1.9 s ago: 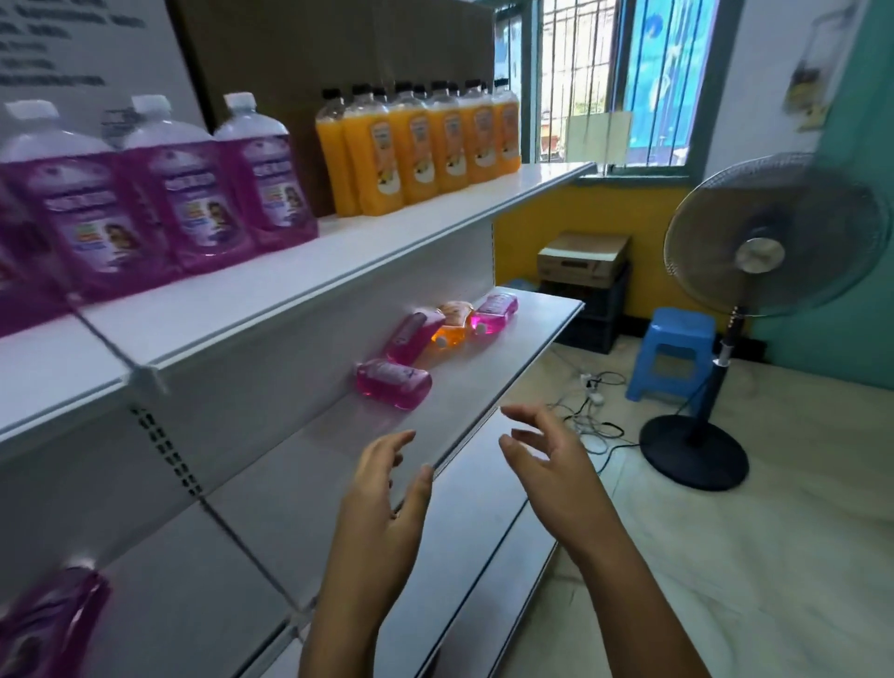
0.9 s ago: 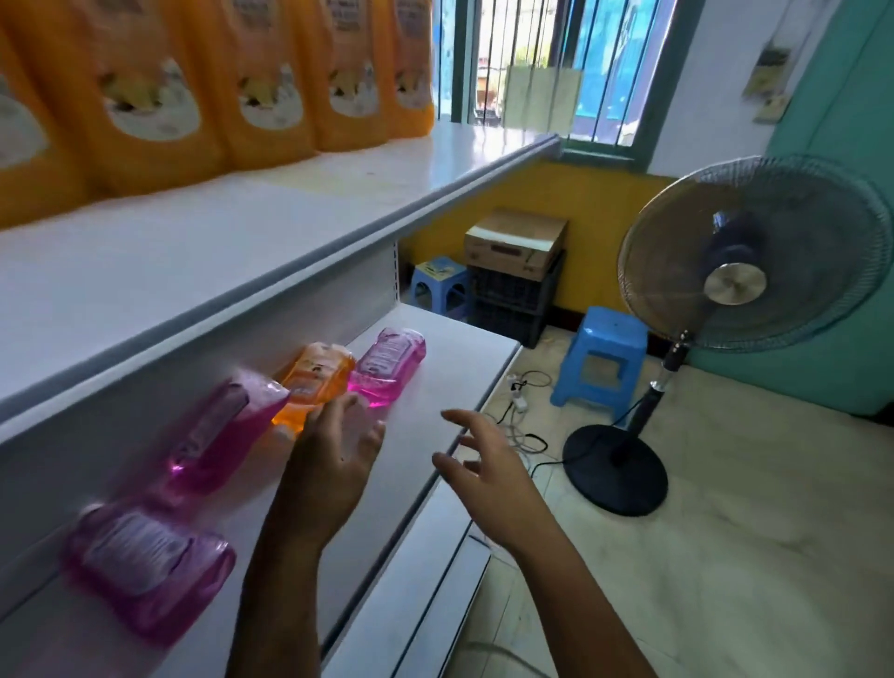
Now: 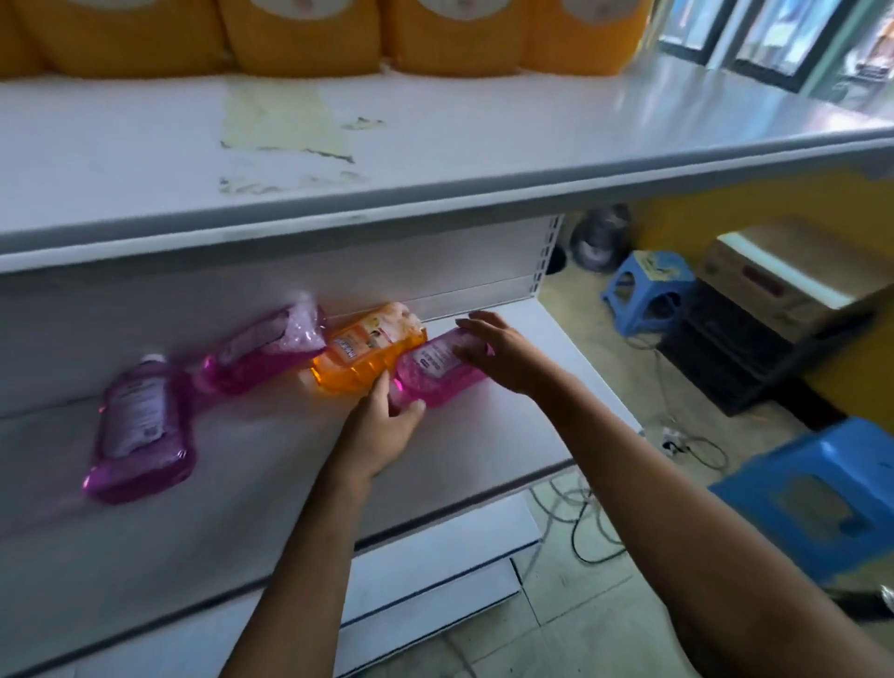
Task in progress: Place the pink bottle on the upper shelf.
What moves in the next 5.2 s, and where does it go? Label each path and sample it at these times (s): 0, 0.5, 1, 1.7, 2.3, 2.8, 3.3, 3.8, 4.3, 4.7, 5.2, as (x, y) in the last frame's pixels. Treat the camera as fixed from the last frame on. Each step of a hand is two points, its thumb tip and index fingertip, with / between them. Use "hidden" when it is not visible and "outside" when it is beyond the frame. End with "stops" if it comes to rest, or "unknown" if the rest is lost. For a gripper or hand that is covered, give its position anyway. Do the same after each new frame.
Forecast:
pink floor cleaner bottle: (439, 369) (424, 423) (146, 486) hidden hidden hidden hidden hidden hidden hidden hidden
left hand: (424, 396)/(401, 360) (381, 413)/(356, 371) (70, 554)/(136, 465) unknown
right hand: (458, 354)/(461, 326) (416, 437)/(427, 384) (147, 507)/(134, 465) unknown

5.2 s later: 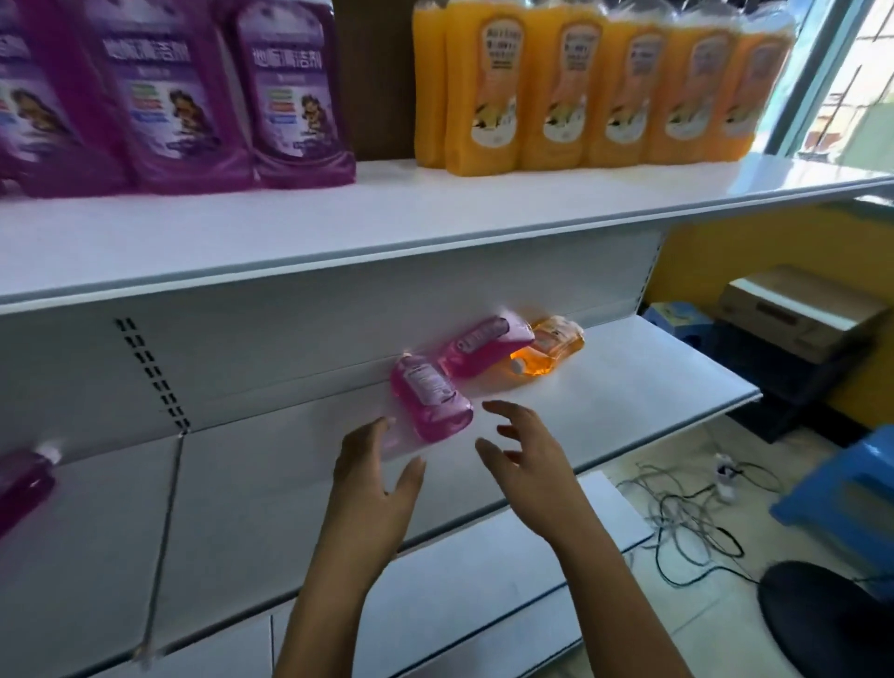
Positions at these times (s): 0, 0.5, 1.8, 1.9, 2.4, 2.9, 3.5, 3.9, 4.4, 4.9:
pink floor cleaner bottle: (430, 397) (430, 393) (340, 438) (326, 455) (139, 539) outside hidden outside outside outside
left hand: (419, 456)/(395, 412) (459, 412)/(420, 385) (365, 452)/(353, 450) (342, 468)/(341, 471) (149, 606)/(41, 540) outside unknown
right hand: (474, 436)/(481, 401) (442, 383)/(433, 361) (361, 432)/(345, 381) (341, 441)/(322, 381) (99, 549)/(44, 432) outside unknown

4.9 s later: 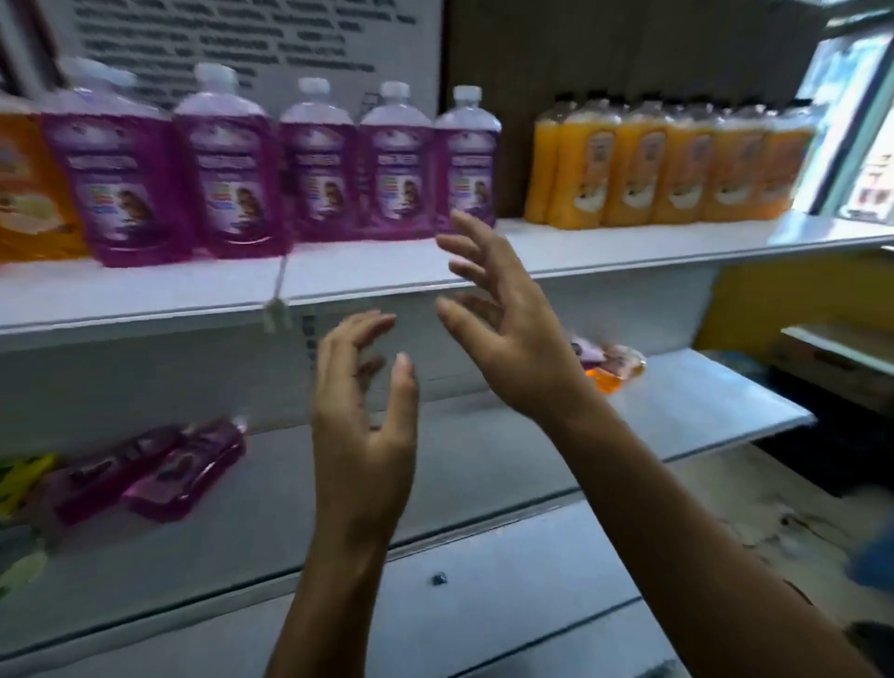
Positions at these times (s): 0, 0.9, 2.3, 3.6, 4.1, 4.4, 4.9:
pink floor cleaner bottle: (585, 352) (571, 361) (468, 402) (356, 162) (328, 171) stops
left hand: (405, 359)/(399, 316) (579, 380)/(579, 376) (475, 419)/(431, 396) (363, 233)/(279, 107) (342, 247)/(311, 202) (357, 259)/(337, 224) (612, 394)/(605, 366)
right hand: (440, 304)/(460, 219) (585, 355)/(588, 341) (482, 426)/(458, 424) (354, 201)/(348, 32) (341, 204)/(307, 94) (381, 206)/(379, 109) (663, 352)/(661, 320)

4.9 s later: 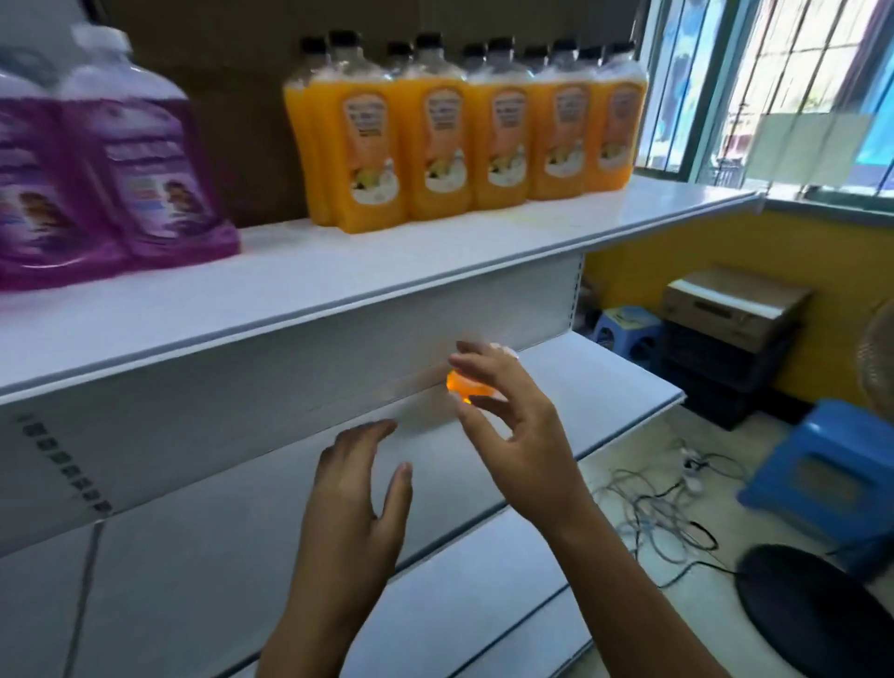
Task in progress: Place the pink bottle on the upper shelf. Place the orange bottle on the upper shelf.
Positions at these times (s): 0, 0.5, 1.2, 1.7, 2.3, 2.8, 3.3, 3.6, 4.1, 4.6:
orange floor cleaner bottle: (472, 380) (472, 380) (473, 389) (399, 465) (139, 603) hidden hidden outside outside outside
left hand: (406, 463)/(398, 422) (497, 406)/(472, 363) (477, 410)/(460, 367) (360, 497)/(316, 472) (158, 599)/(58, 585) unknown
right hand: (458, 400)/(451, 356) (528, 408)/(528, 367) (486, 399)/(480, 356) (400, 472)/(398, 434) (108, 603)/(100, 515) unknown

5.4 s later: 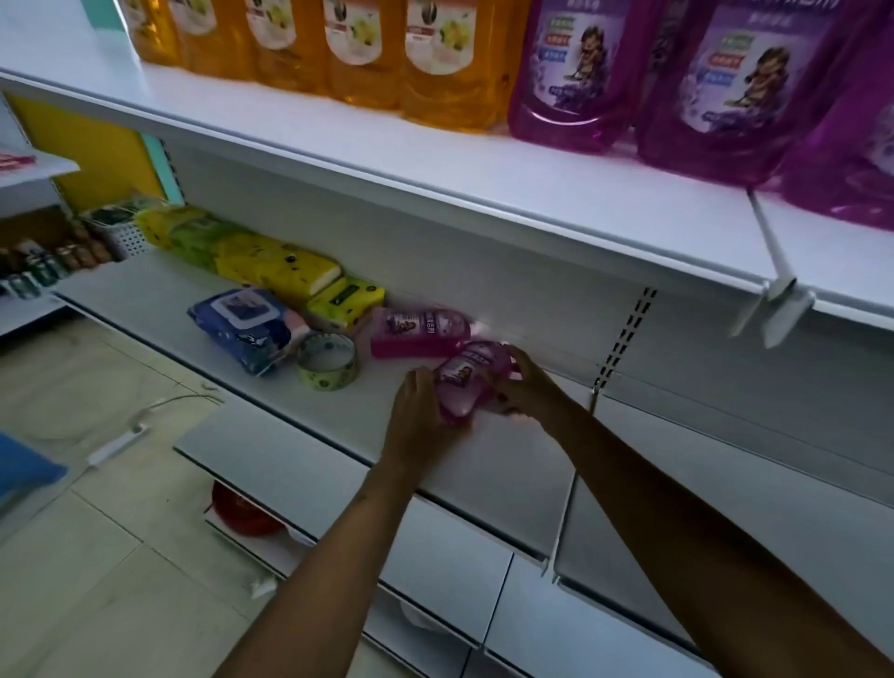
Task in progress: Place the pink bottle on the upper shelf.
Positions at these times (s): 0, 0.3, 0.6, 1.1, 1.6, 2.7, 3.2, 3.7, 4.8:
pink floor cleaner bottle: (471, 377) (476, 409) (513, 454) (873, 668) hidden outside outside stops
pink floor cleaner bottle: (419, 333) (419, 333) (419, 333) (419, 333) (419, 333) (419, 333) (419, 333) (419, 333) (466, 389)
left hand: (469, 426)/(436, 387) (492, 453)/(446, 407) (541, 531)/(482, 432) outside/(858, 617) unknown
right hand: (479, 372)/(493, 347) (473, 397)/(488, 368) (517, 450)/(520, 404) outside unknown

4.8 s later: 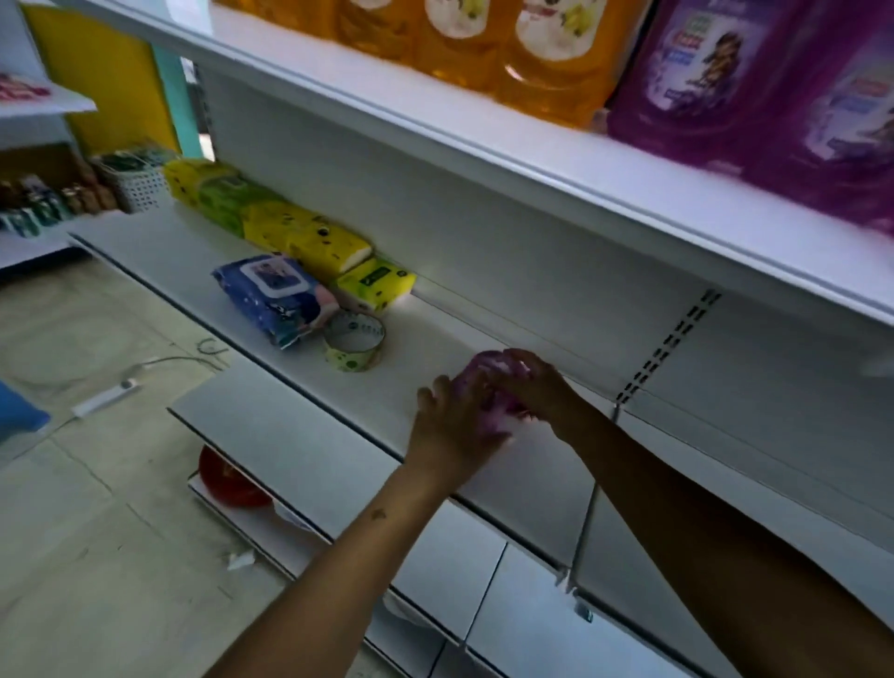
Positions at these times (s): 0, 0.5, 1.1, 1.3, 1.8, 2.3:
pink floor cleaner bottle: (493, 389) (667, 531) outside hidden hidden outside
left hand: (509, 432)/(480, 371) (706, 613)/(652, 496) unknown
right hand: (485, 369)/(494, 356) (674, 514)/(716, 444) unknown

